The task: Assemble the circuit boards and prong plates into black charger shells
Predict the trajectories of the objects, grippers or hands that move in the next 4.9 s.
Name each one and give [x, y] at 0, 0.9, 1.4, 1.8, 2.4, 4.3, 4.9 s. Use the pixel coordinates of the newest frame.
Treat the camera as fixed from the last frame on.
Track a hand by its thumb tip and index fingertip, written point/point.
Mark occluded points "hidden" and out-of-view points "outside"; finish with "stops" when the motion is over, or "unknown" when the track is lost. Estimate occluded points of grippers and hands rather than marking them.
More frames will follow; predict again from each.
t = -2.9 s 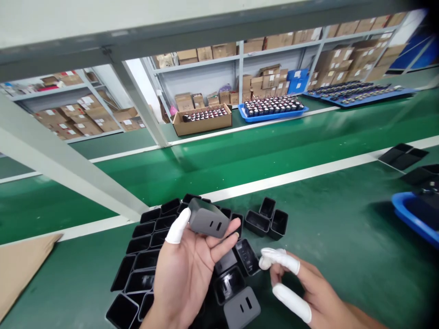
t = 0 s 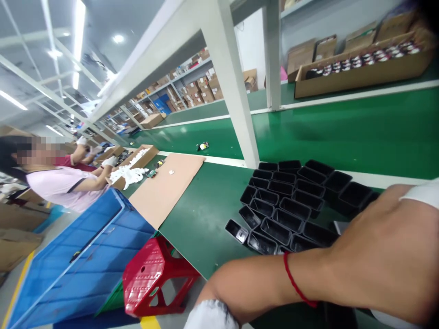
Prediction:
black charger shell: hidden outside [437, 193] outside outside hidden outside
green circuit board with wired prong plate: [202, 146] [202, 146] [202, 146] [202, 146] hidden [315, 105] hidden

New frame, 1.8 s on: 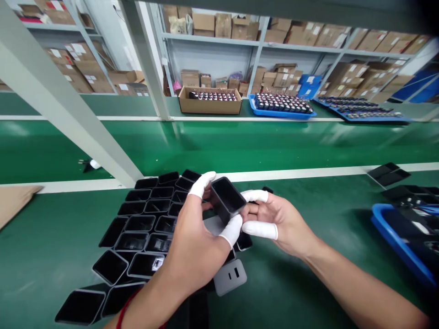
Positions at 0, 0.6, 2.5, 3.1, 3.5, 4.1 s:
black charger shell: [226, 199] [235, 205] [206, 242] [227, 201] [222, 204] [220, 204]
green circuit board with wired prong plate: [93, 164] hidden [185, 140] [278, 181] [245, 200] [240, 203]
left hand: [236, 215]/[213, 176] [235, 223]/[231, 173] [188, 239]/[218, 184] [244, 223]/[224, 176] [243, 221]/[229, 176] [239, 221]/[229, 176]
right hand: [245, 231]/[241, 202] [247, 217]/[238, 197] [184, 142]/[189, 127] [296, 203]/[296, 125] [253, 227]/[288, 134] [249, 229]/[279, 150]

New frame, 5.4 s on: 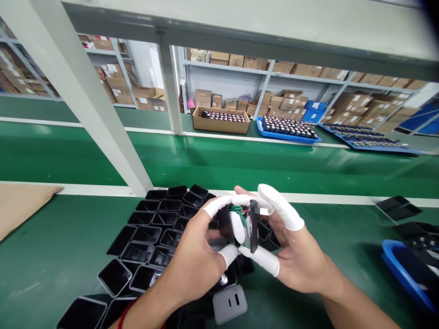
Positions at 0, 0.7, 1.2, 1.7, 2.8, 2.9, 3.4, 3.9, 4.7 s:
black charger shell: [227, 225] [227, 225] [225, 219] [230, 226] [241, 238] [250, 237] [268, 245] [285, 264] [336, 263]
green circuit board with wired prong plate: [242, 226] [236, 223] [235, 216] [242, 225] [254, 232] [261, 227] [285, 227] [294, 236] [297, 236]
left hand: [242, 245]/[238, 201] [247, 246]/[230, 204] [246, 236]/[220, 198] [249, 240]/[229, 203] [249, 251]/[239, 212] [255, 258]/[246, 215] [282, 284]/[258, 233] [285, 306]/[273, 249] [276, 285]/[270, 259]
right hand: [248, 253]/[260, 188] [240, 235]/[236, 192] [251, 246]/[251, 214] [264, 239]/[255, 218] [254, 260]/[262, 230] [264, 250]/[268, 226] [288, 265]/[306, 239] [298, 268]/[298, 238] [349, 273]/[346, 256]

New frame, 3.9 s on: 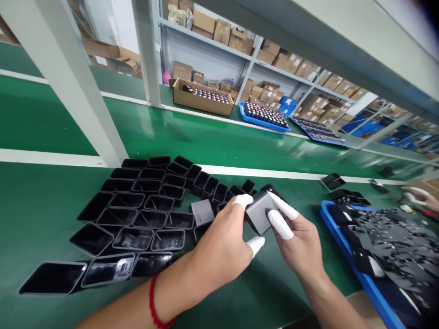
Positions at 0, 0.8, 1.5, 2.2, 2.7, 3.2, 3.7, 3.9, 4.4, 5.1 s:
black charger shell: [261, 213] [292, 217] [277, 210] [258, 212] [243, 212] [257, 213] [264, 200] [267, 197] [267, 188] [253, 154]
green circuit board with wired prong plate: [270, 192] [270, 194] [270, 195] [259, 207] [247, 220] [266, 215] [277, 189] [283, 188] [260, 172] [260, 148]
left hand: [260, 240]/[252, 203] [253, 228]/[249, 211] [250, 229]/[253, 215] [258, 228]/[251, 212] [240, 225]/[245, 199] [237, 225]/[254, 198] [257, 215]/[247, 197] [257, 213]/[247, 193] [263, 212]/[244, 196] [269, 237]/[271, 219]
right hand: [270, 215]/[272, 194] [300, 222]/[299, 212] [285, 208]/[276, 202] [262, 215]/[251, 207] [251, 228]/[261, 199] [242, 223]/[240, 202] [275, 193]/[261, 193] [269, 193]/[251, 194] [265, 191]/[252, 188] [251, 156]/[269, 146]

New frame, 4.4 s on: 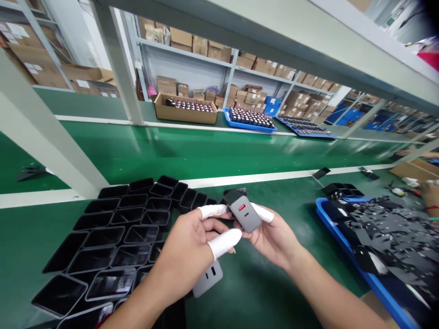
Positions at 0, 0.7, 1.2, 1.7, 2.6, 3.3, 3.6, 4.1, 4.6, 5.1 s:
black charger shell: [244, 212] [232, 159] [302, 143] stops
green circuit board with wired prong plate: [234, 196] [237, 151] [306, 140] stops
black charger shell: hidden hidden hidden hidden [230, 220] [212, 220] [201, 220] [204, 201] stops
green circuit board with wired prong plate: [38, 172] [38, 172] [38, 172] [38, 172] [38, 172] [173, 167] [177, 161] [246, 169] [226, 195] [234, 161]
left hand: [246, 236]/[229, 215] [252, 269]/[257, 240] unknown
right hand: [248, 209]/[236, 206] [238, 165]/[255, 152] [245, 181]/[257, 167] [248, 179]/[252, 171] [231, 258]/[241, 184] [175, 173]/[175, 162] [176, 164]/[178, 158] [258, 184]/[242, 149] [235, 216]/[237, 155] [252, 151]/[236, 152]

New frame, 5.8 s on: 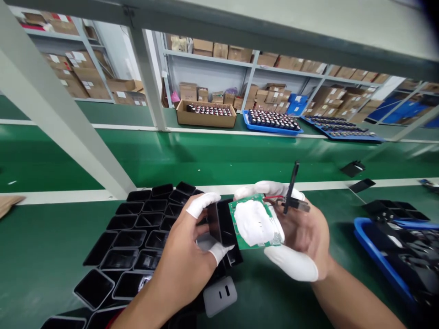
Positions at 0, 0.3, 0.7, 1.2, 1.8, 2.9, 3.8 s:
green circuit board with wired prong plate: [256, 222] [249, 224] [243, 225] [242, 226] [241, 224] [234, 220] [230, 221]
left hand: [233, 239]/[222, 199] [230, 239]/[226, 200] [229, 240]/[224, 199] [232, 242]/[226, 200] [230, 238]/[226, 195] [227, 239]/[223, 198] [225, 234]/[225, 197]
right hand: [262, 257]/[266, 192] [257, 256]/[260, 198] [250, 252]/[255, 229] [248, 250]/[257, 237] [242, 253]/[241, 196] [240, 244]/[235, 198] [239, 242]/[225, 194]

